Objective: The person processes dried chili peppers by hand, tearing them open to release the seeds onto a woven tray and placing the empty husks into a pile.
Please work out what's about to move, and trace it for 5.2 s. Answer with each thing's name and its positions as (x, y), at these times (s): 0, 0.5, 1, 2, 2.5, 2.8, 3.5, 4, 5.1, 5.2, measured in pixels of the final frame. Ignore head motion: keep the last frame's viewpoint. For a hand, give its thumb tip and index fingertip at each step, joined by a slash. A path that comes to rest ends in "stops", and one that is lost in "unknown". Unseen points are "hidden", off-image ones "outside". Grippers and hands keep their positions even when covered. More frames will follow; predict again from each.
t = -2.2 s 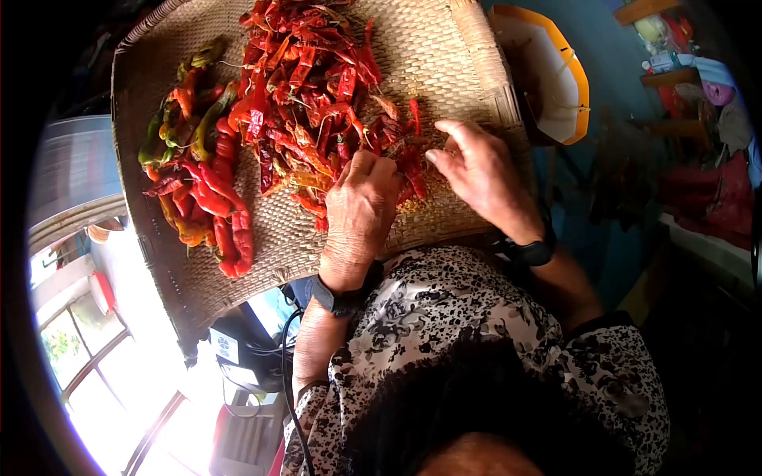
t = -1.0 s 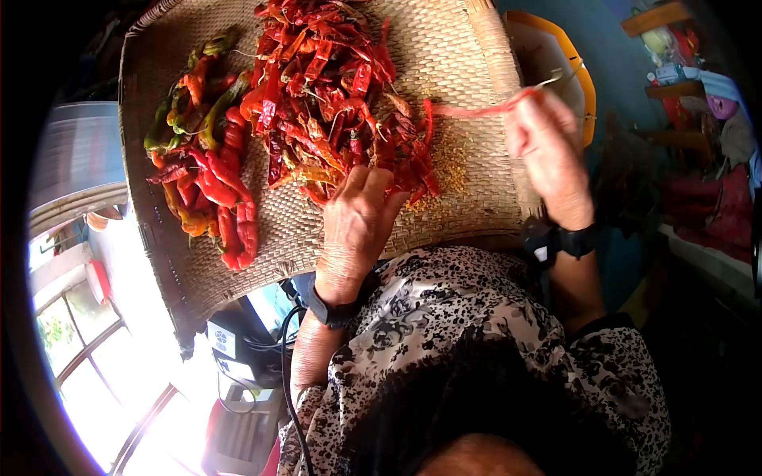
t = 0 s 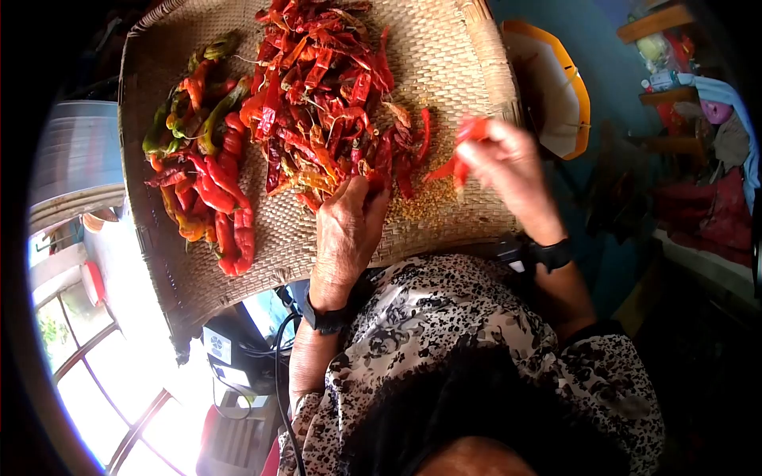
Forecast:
thin red chili: (425, 134) (425, 134) (425, 134) (425, 163) hidden hidden hidden hidden hidden hidden
small tan dried chili: (399, 113) (399, 113) (399, 113) (399, 113) (399, 113) (399, 113) (399, 113) (391, 114) (396, 135) (401, 138)
wide red dried chili: (376, 178) (392, 181) (392, 178) hidden hidden hidden hidden hidden hidden hidden
long red chili husk: hidden hidden hidden (392, 158) (405, 168) (464, 129) hidden hidden hidden hidden
left hand: (383, 190)/(374, 188) (404, 192)/(400, 194) (408, 190)/(401, 187) (384, 177)/(376, 162) (396, 178)/(396, 170) (401, 163)/(392, 151) (395, 164)/(390, 160) (372, 177)/(372, 169) (376, 184)/(373, 174) (375, 185)/(372, 176)
right hand: (466, 141)/(465, 138) (413, 197)/(411, 184) (407, 210)/(415, 202) (443, 166)/(445, 165) (425, 183)/(418, 174) (464, 142)/(459, 157) (421, 146)/(422, 136) (398, 125)/(404, 114) (421, 137)/(405, 120) (420, 136)/(407, 123)

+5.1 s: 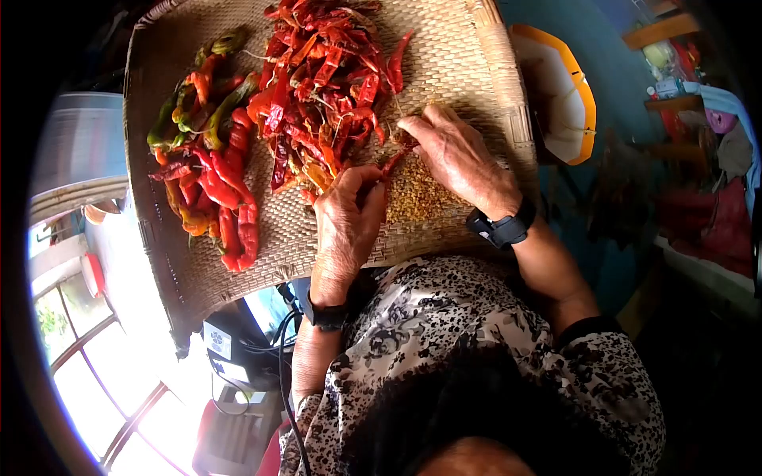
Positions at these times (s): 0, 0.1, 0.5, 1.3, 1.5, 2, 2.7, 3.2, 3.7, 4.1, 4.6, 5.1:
small tan dried chili: (402, 136) (407, 139) (421, 127) hidden hidden hidden hidden hidden hidden hidden hidden hidden
small red chili husk: hidden hidden hidden (430, 155) (562, 74) hidden hidden hidden hidden hidden hidden hidden
narrow dark red chili: (393, 162) (391, 163) (389, 165) (387, 165) (387, 165) (398, 197) hidden hidden hidden hidden hidden hidden
yellow-orange dried chili: hidden hidden hidden hidden hidden hidden (439, 160) (583, 89) hidden hidden hidden hidden
curved dark red chili: hidden hidden hidden hidden hidden hidden (389, 183) (389, 183) (385, 168) (499, 117) hidden hidden
orange chili husk: hidden hidden hidden hidden hidden hidden hidden hidden hidden hidden (376, 189) (472, 129)
left hand: (381, 184)/(379, 174) (380, 185)/(378, 176) (378, 185)/(376, 175) (379, 178)/(374, 166) (384, 176)/(375, 152) (388, 179)/(380, 169) (382, 188)/(375, 171) (329, 197)/(319, 185) (359, 200)/(332, 177) (349, 191)/(338, 181) (404, 220)/(398, 214) (372, 199)/(369, 190)
right hand: (427, 138)/(412, 121) (427, 137)/(414, 124) (441, 127)/(439, 125) (433, 161)/(434, 167) (558, 87)/(530, 80) (386, 207)/(384, 189) (431, 162)/(426, 164) (597, 94)/(568, 84) (390, 174)/(400, 163) (515, 103)/(508, 111) (393, 182)/(386, 185) (508, 124)/(494, 123)

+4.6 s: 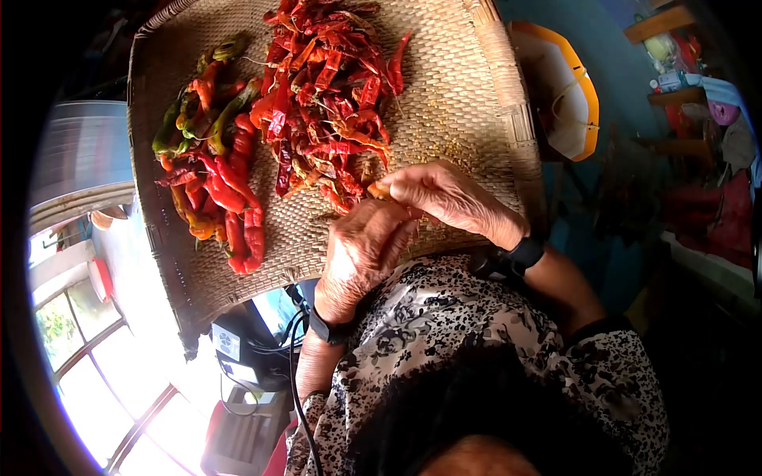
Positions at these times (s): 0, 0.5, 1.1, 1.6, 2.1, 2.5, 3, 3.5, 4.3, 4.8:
orange chili husk: (380, 189) (473, 128) hidden hidden hidden hidden hidden hidden hidden hidden
flat red chili husk: hidden hidden hidden hidden (396, 186) (468, 145) hidden hidden hidden hidden
straight red dried chili: hidden hidden hidden hidden hidden (384, 198) (380, 192) (408, 157) hidden hidden
left hand: (408, 220)/(402, 214) (376, 199)/(373, 191) (352, 193)/(347, 181) (329, 191)/(321, 176) (383, 201)/(380, 181) (387, 207)/(372, 180) (373, 203)/(370, 195) (361, 198)/(355, 186) (350, 212)/(340, 194) (359, 209)/(347, 191)
right hand: (396, 182)/(390, 186) (508, 121)/(495, 121) (401, 169)/(398, 162) (415, 167)/(421, 169) (424, 174)/(415, 151) (470, 142)/(460, 147) (429, 175)/(419, 155) (412, 183)/(414, 184) (392, 201)/(386, 199) (397, 201)/(399, 200)

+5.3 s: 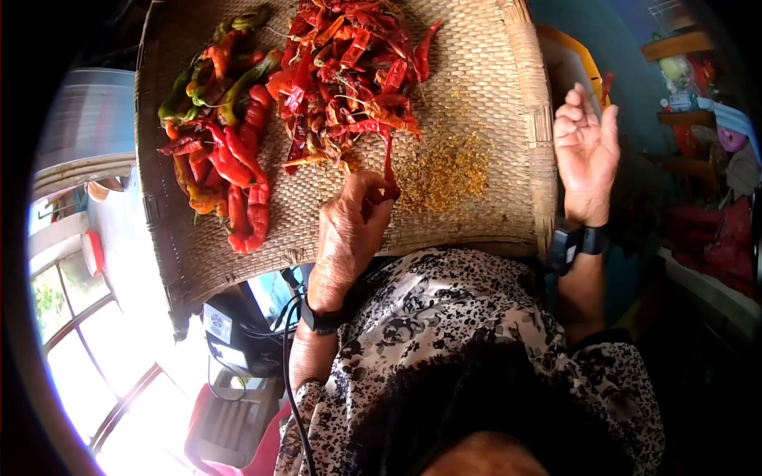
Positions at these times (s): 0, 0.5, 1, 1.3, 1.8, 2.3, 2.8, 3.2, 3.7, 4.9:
pointed red dried chili: (389, 169) (421, 182) hidden hidden hidden hidden hidden hidden hidden hidden
dark red dried chili: hidden hidden hidden (394, 146) (413, 179) (598, 80) hidden hidden hidden hidden
orange-brown dried chili: hidden hidden hidden hidden hidden (411, 181) (408, 181) (603, 83) hidden hidden
left hand: (387, 200)/(380, 182) (405, 202)/(397, 187) (316, 139)/(292, 117) (361, 161)/(357, 144) (411, 190)/(404, 165) (389, 194)/(380, 179) (394, 183)/(380, 150) (384, 134)/(384, 99) (379, 165)/(380, 148) (363, 166)/(362, 152)
right hand: (601, 100)/(575, 86) (419, 192)/(416, 188) (618, 105)/(594, 89) (433, 164)/(427, 148) (407, 191)/(406, 184) (573, 86)/(543, 72) (422, 190)/(431, 183) (611, 78)/(581, 68) (428, 168)/(428, 150) (430, 156)/(428, 149)

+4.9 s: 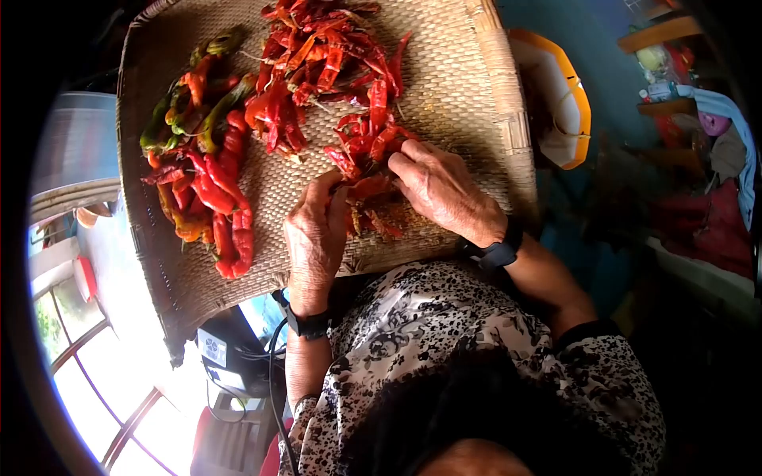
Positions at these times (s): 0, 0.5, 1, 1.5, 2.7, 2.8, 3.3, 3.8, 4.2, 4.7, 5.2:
long curved red chili: (396, 61) (396, 61) (396, 61) (396, 61) (396, 61) (396, 61) (396, 61) (396, 61) (396, 61) (396, 67) (423, 119)
short orange-red chili: hidden hidden hidden hidden hidden hidden (402, 178) (435, 150) (572, 83) hidden hidden
left hand: (341, 187)/(339, 174) (345, 185)/(341, 172) (371, 179)/(365, 167) (394, 185)/(391, 167) (395, 196)/(400, 171) (389, 186)/(392, 161) (389, 197)/(390, 175) (375, 190)/(378, 172) (339, 177)/(330, 162) (347, 183)/(331, 154) (356, 190)/(357, 170)
right hand: (406, 172)/(403, 166) (411, 179)/(420, 176) (484, 128)/(463, 110) (406, 202)/(413, 195) (403, 167)/(400, 160) (403, 169)/(400, 163) (399, 184)/(402, 169) (439, 162)/(441, 167) (524, 109)/(506, 84) (375, 144)/(371, 126) (402, 174)/(404, 166)

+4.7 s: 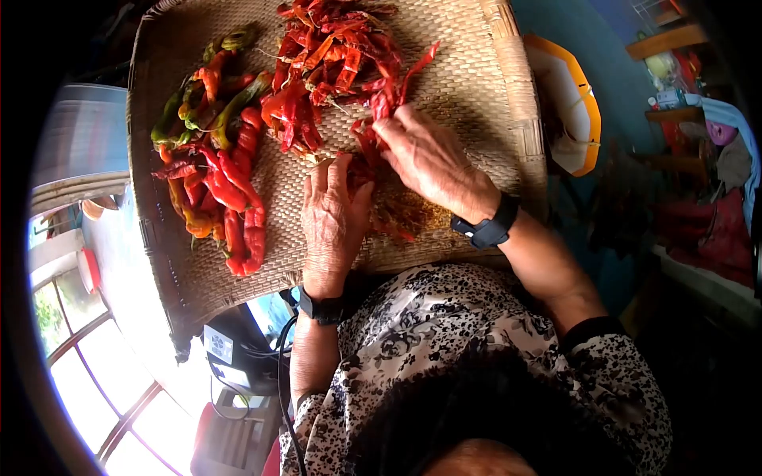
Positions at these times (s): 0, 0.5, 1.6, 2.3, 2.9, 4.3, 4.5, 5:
long curved red chili: (414, 70) (441, 124) (446, 151) (597, 110) hidden hidden hidden hidden
left hand: (363, 184)/(348, 155) (372, 191)/(373, 172) (372, 186)/(368, 177) (372, 186)/(370, 180) (371, 188)/(371, 181) (365, 192)/(364, 180) (362, 190)/(361, 180) (373, 190)/(370, 177)
right hand: (392, 146)/(388, 129) (419, 178)/(421, 170) (454, 144)/(450, 137) (429, 145)/(417, 121) (436, 156)/(436, 154) (454, 179)/(457, 173) (456, 185)/(462, 182) (453, 190)/(455, 181)

